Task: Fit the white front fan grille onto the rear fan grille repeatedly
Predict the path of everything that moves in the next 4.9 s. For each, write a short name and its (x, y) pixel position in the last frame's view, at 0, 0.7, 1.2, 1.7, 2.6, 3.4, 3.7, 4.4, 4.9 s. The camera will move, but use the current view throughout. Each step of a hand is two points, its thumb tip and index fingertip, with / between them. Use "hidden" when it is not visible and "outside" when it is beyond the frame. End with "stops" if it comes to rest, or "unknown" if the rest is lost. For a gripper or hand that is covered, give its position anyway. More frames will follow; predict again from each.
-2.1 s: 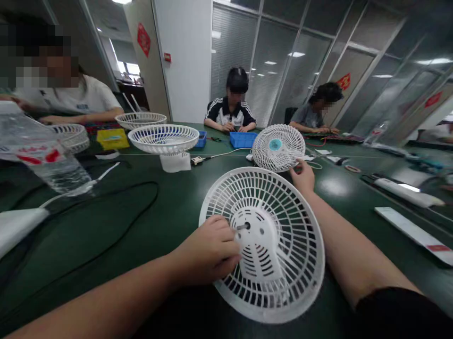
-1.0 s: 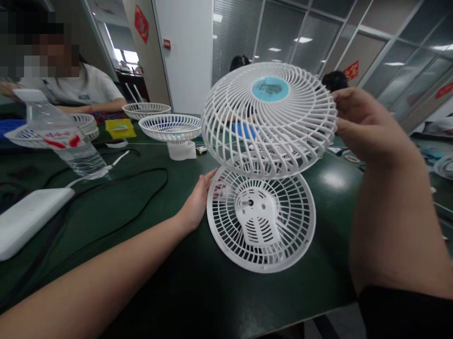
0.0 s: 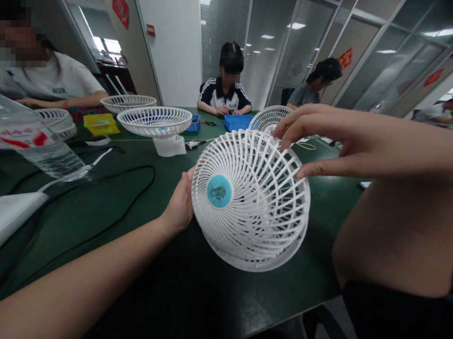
white front grille with blue badge: (250, 196) (254, 268) (250, 269) (253, 234) (249, 203) (249, 201) (249, 202) (250, 203) (254, 203)
white rear fan grille with motor: (253, 213) (252, 192) (248, 186) (250, 192) (250, 210) (250, 209) (250, 208) (250, 210) (256, 210)
left hand: (187, 168)/(209, 165) (199, 179)/(206, 166) (211, 195)/(222, 203) (194, 176)/(202, 181) (191, 170)/(198, 179) (189, 171)/(196, 179) (189, 174)/(198, 167) (198, 180)/(202, 164) (214, 239)/(219, 200)
right hand: (298, 179)/(277, 153) (307, 202)/(275, 165) unknown

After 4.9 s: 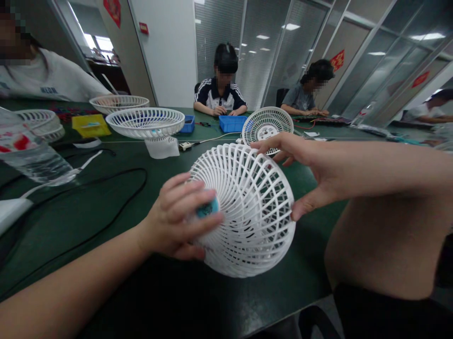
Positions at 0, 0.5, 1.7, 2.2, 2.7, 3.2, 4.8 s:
white front grille with blue badge: (242, 209) (240, 211) (237, 209) (237, 209) (301, 207) hidden (324, 142)
white rear fan grille with motor: (244, 215) (242, 212) (240, 214) (238, 218) (302, 214) hidden (326, 151)
white rear fan grille with motor: (268, 130) (267, 130) (225, 142) (225, 142) (225, 142) (225, 142) (254, 190)
left hand: (204, 246)/(209, 205) (211, 269)/(222, 240) (210, 265)/(229, 231) (210, 267)/(227, 232) (219, 231)/(233, 215) (217, 219)/(224, 205) (227, 239)/(229, 236)
right hand: (295, 213)/(254, 150) (283, 146)/(292, 144) (260, 181)/(258, 179) (251, 263)/(250, 235) (299, 262)/(302, 244) unknown

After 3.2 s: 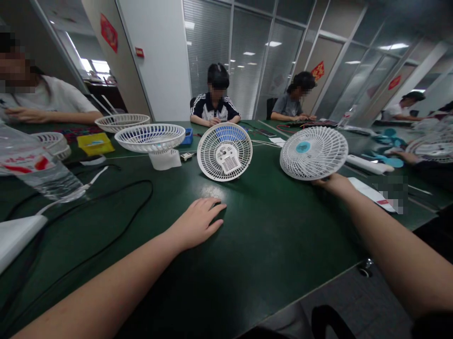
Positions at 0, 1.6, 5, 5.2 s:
white front grille with blue badge: hidden (313, 144) (240, 194) (238, 193)
white rear fan grille with motor: (224, 152) (252, 188) (241, 200) (240, 198)
left hand: (222, 220)/(227, 207) (233, 237)/(235, 234) (196, 195)/(195, 172) (203, 203)/(195, 171)

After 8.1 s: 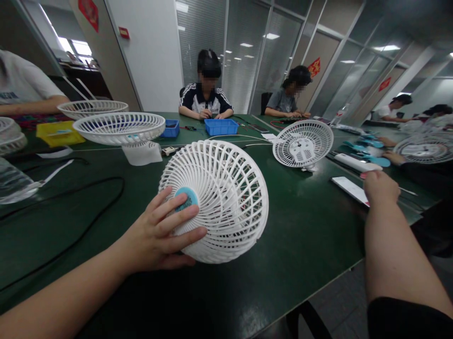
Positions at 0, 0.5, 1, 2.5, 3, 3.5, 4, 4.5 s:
smartphone: (352, 191) (348, 187) (353, 190) hidden (361, 193) stops
right hand: (371, 174)/(366, 176) (349, 172)/(344, 177) (367, 175)/(356, 179) unknown

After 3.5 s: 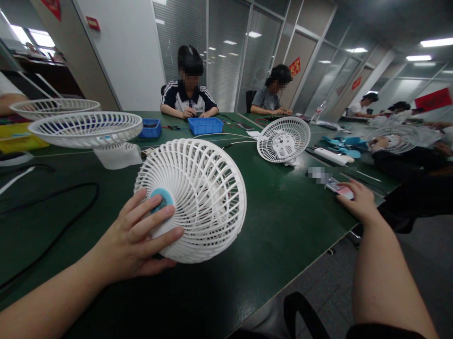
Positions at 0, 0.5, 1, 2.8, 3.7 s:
white front grille with blue badge: (191, 201) (192, 200) (192, 201) (191, 201) (233, 130)
white rear fan grille with motor: (195, 203) (197, 203) (196, 204) (168, 209) (235, 131)
left hand: (176, 258)/(183, 234) (176, 259)/(182, 235) (176, 258)/(182, 234) (173, 250)/(179, 234) (234, 158)/(241, 133)
right hand: (338, 194)/(338, 187) (338, 194)/(343, 190) (336, 194)/(343, 192) (286, 155)/(291, 155) (291, 156)/(291, 160)

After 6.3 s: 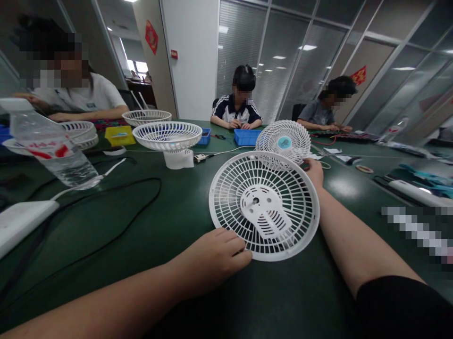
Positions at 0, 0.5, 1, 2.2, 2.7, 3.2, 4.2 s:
white front grille with blue badge: (283, 144) (288, 154) (294, 145) (258, 205) stops
white rear fan grille with motor: (264, 204) (262, 204) (258, 211) stops
left hand: (238, 260)/(246, 258) (235, 259)/(242, 260) (218, 220)/(223, 214) (207, 200)/(207, 184) (208, 201)/(207, 185) (208, 201)/(209, 184) (201, 195)/(207, 184)
right hand: (297, 167)/(302, 161) (310, 172)/(314, 171) (340, 177)/(339, 173) (308, 236)/(304, 175) (310, 242)/(304, 184) (309, 214)/(302, 186) (294, 244)/(282, 221)

